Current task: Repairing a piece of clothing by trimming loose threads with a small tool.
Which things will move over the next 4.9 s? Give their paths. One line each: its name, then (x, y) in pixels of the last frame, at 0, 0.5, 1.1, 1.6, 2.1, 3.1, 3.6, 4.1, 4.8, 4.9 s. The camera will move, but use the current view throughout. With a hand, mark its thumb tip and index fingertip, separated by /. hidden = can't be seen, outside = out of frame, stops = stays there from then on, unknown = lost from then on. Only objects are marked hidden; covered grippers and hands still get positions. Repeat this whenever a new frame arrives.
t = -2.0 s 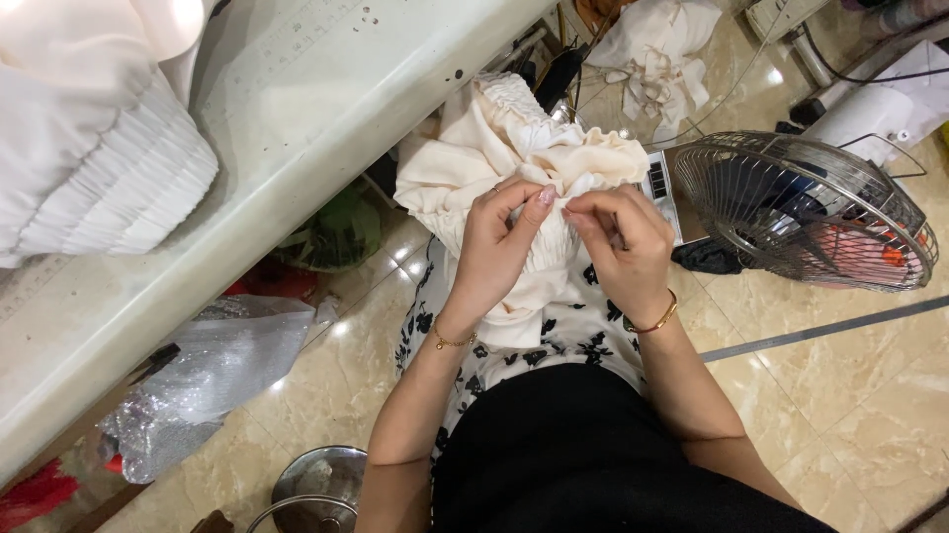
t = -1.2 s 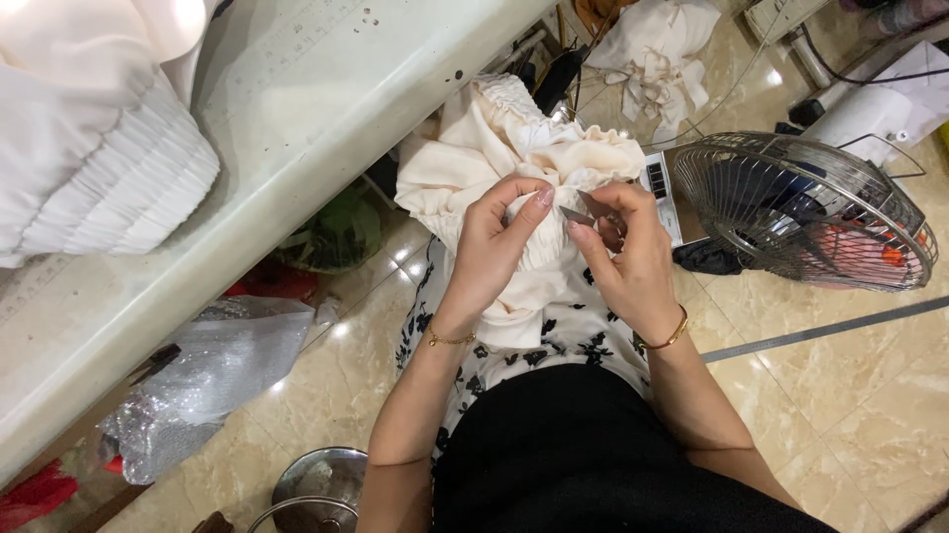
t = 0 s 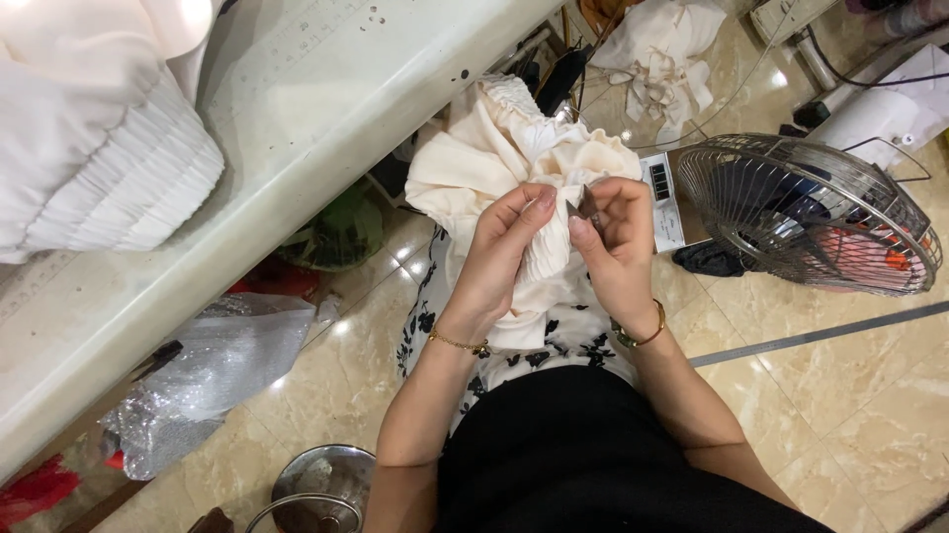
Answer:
cream garment with gathered elastic waistband: (522, 185) (521, 187) (521, 187) (515, 189) (486, 209) (499, 205) (502, 205) (505, 204) (520, 199) (518, 198)
small metal thread snips: (587, 213) (598, 217) (609, 231) (615, 239) (641, 279) (579, 236) (579, 237) (617, 245) stops
left hand: (544, 199)/(561, 203) (555, 204)/(560, 205) (547, 205)/(561, 205) (555, 219)/(557, 217) (545, 280)/(550, 267) (527, 223)/(537, 219) (541, 230)/(544, 228) (549, 260)/(546, 243) (548, 217)/(535, 228) (561, 246)/(544, 246)
right hand: (573, 223)/(599, 193) (575, 223)/(607, 197) (599, 223)/(616, 184) (570, 220)/(589, 216) (607, 256)/(616, 256) (556, 249)/(582, 225) (568, 242)/(583, 237) (564, 257)/(587, 208) (606, 221)/(610, 214) (603, 221)/(611, 215)

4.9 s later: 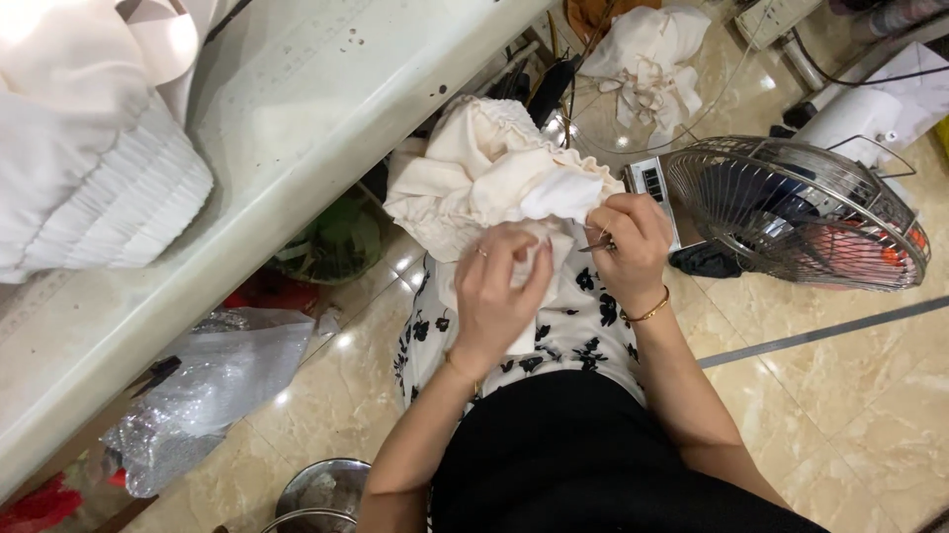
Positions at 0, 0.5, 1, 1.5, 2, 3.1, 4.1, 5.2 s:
small metal thread snips: (601, 244) (595, 244) (585, 244) (573, 244) (570, 231) (570, 232) (602, 225) (561, 226)
left hand: (545, 247)/(528, 247) (532, 221)/(537, 257) (530, 216)/(541, 224) (534, 226)/(546, 229) (535, 231)/(546, 229) (536, 232)/(543, 233) (526, 223)/(540, 233) (514, 223)/(527, 234)
right hand: (589, 222)/(594, 216) (575, 227)/(580, 225) (630, 205)/(633, 186) (575, 255)/(577, 221) (560, 239)/(548, 209) (559, 236)/(549, 208) (570, 217)/(576, 221) (545, 236)/(567, 215)

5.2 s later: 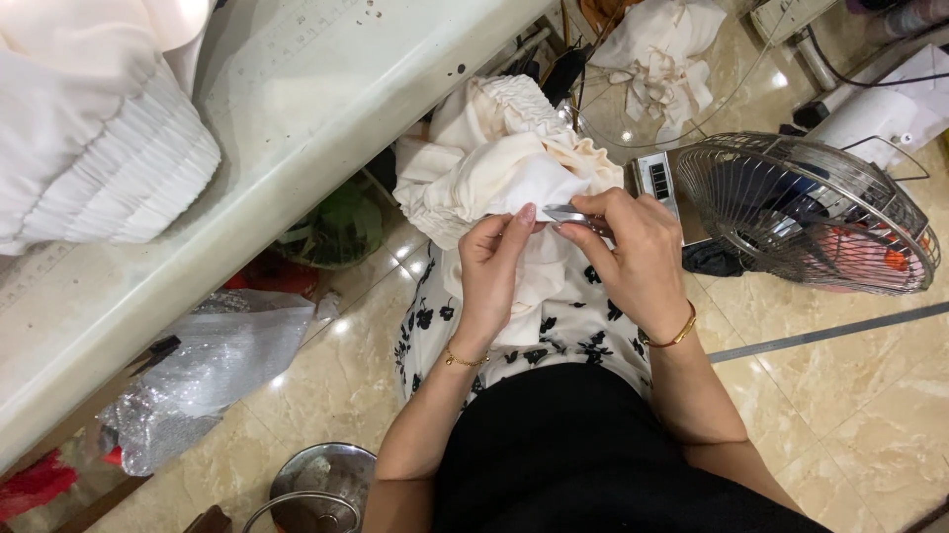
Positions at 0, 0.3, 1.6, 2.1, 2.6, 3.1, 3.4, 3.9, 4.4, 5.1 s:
small metal thread snips: (578, 219) (602, 221) (605, 232) (603, 230) (634, 214) (627, 203) (622, 196) (614, 184) stops
left hand: (528, 215)/(540, 227) (533, 217)/(545, 229) (646, 453)/(655, 441) unknown
right hand: (561, 229)/(584, 209) (571, 234)/(593, 197) (561, 250)/(569, 194) (566, 248)/(573, 191) (607, 217)/(620, 189) (642, 185)/(638, 193) (628, 172)/(629, 174) (603, 193)/(615, 158) stops

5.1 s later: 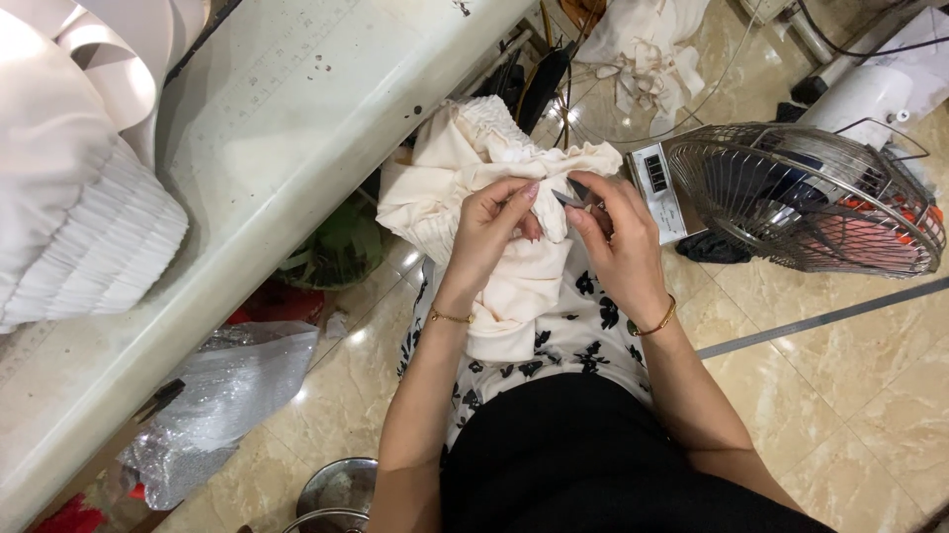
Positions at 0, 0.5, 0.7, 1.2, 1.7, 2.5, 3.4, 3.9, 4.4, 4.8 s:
small metal thread snips: (580, 201) (575, 199) (573, 203) (567, 205) (584, 206) (604, 207) (577, 213) (584, 205) (592, 232) (575, 237)
left hand: (531, 191)/(544, 190) (529, 191)/(542, 190) (528, 190)/(543, 190) (526, 193)/(543, 191) (526, 195)/(543, 194) (562, 210)/(563, 199) (540, 197)/(551, 197) (548, 209)/(552, 197) (525, 236)/(523, 219) (499, 231)/(478, 227)
right hand: (568, 211)/(576, 175) (565, 211)/(573, 178) (564, 211)/(570, 178) (563, 213)/(569, 177) (587, 201)/(567, 177) (584, 185)/(594, 191) (559, 222)/(580, 208) (582, 208)/(588, 207) (562, 228)/(569, 201) (573, 219)/(574, 213)

